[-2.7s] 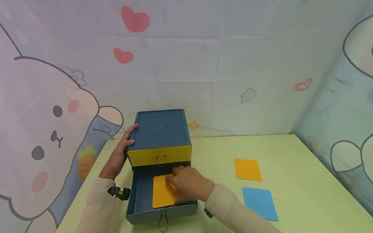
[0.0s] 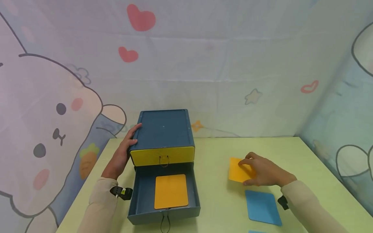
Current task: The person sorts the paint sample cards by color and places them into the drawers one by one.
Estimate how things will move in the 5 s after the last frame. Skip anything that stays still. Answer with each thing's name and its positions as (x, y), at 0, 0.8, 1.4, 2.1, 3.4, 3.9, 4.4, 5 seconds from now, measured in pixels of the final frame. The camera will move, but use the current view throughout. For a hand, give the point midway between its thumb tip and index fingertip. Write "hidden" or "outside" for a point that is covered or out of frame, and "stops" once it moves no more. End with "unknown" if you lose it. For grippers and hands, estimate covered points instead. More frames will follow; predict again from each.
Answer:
orange paint sample card: (243, 171) (217, 184) (176, 188) (170, 189) stops
right hand: (237, 172) (212, 185) (175, 189) (167, 188) (169, 184) (162, 228) unknown

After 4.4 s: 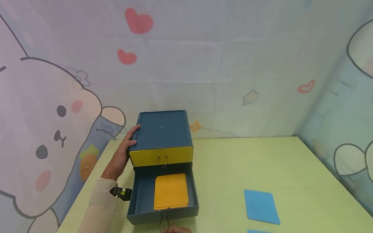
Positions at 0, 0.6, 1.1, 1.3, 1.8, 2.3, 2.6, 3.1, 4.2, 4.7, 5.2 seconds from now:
dark blue drawer: (162, 196) (162, 195) (163, 186) (163, 182) (163, 175) (163, 171) stops
yellow drawer: hidden hidden hidden hidden (164, 185) (164, 185) (164, 185) (164, 184) (165, 200) (165, 203) (165, 207)

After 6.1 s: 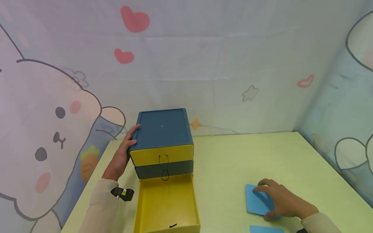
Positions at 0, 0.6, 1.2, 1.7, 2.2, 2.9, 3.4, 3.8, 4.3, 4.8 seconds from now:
light blue paint sample card: (262, 200) (224, 195) (176, 200) (177, 206) stops
light blue paint sample card: (267, 230) (267, 230) (267, 230) (267, 230) (267, 230) (267, 230) (252, 226) (241, 222) (226, 218) (188, 203)
right hand: (251, 199) (217, 196) (174, 201) (173, 206) (175, 202) (246, 223) unknown

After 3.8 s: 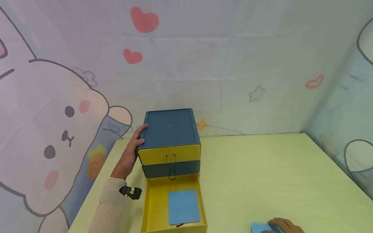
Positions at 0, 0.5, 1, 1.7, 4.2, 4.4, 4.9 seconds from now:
yellow drawer: (174, 205) (174, 205) (174, 205) (174, 205) (174, 202) (173, 197) (173, 187)
light blue paint sample card: (256, 221) (242, 217) (201, 202) (184, 204) (184, 192) (184, 192) hidden

